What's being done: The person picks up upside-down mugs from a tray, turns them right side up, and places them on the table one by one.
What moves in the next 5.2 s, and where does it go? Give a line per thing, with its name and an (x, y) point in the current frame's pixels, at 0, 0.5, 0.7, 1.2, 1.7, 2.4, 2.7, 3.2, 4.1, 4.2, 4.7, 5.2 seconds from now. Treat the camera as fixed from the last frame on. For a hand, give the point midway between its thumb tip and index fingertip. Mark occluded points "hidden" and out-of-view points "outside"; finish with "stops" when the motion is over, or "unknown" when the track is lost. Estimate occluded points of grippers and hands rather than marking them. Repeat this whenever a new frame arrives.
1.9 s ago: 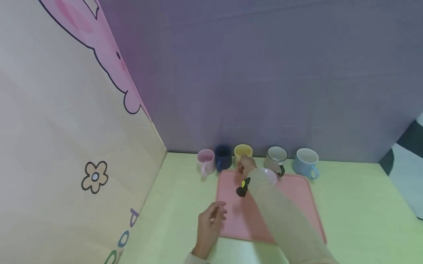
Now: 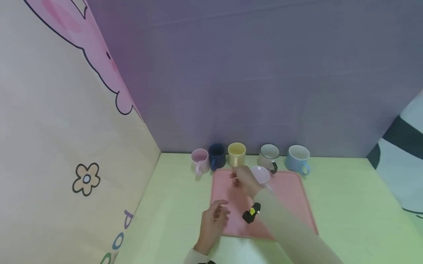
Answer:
large pale pink mug: (260, 176) (260, 176) (260, 176) (260, 176) (262, 176) (262, 175) (261, 175) (257, 173) (258, 179) (258, 178) (254, 172) (252, 171)
left hand: (228, 206) (243, 203) (254, 199) (272, 191) (270, 191) (268, 188) (266, 191) (264, 187) (254, 182) (254, 182) (249, 182) (248, 186)
right hand: (235, 171) (286, 164) (296, 170) (302, 180) (303, 184) (301, 185) (301, 186) (300, 188) (301, 189) (300, 190) (298, 187) (295, 183)

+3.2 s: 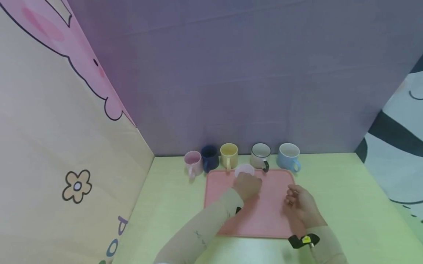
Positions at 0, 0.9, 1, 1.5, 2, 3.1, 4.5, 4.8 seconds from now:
large pale pink mug: (245, 172) (246, 178) (245, 177) (241, 171) (238, 169) (245, 171) (252, 174) (255, 174)
left hand: (256, 186) (245, 181) (246, 181) (241, 181) (239, 185) (248, 190) (256, 190) (258, 194)
right hand: (290, 185) (291, 186) (290, 187) (288, 184) (284, 181) (267, 182) (266, 184) (268, 188)

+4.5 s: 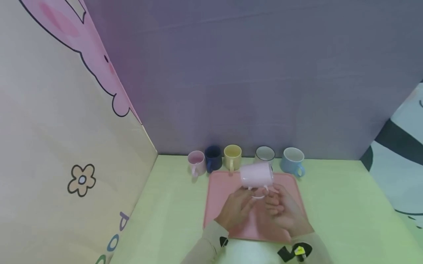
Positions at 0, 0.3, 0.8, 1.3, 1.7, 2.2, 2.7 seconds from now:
large pale pink mug: (256, 176) (260, 177) (288, 179) (307, 184) (311, 186) (315, 185) (315, 186)
left hand: (259, 193) (261, 197) (254, 195) (235, 189) (228, 188) (225, 191) (224, 191)
right hand: (270, 187) (271, 191) (291, 190) (311, 194) (315, 194) (318, 194) (319, 195)

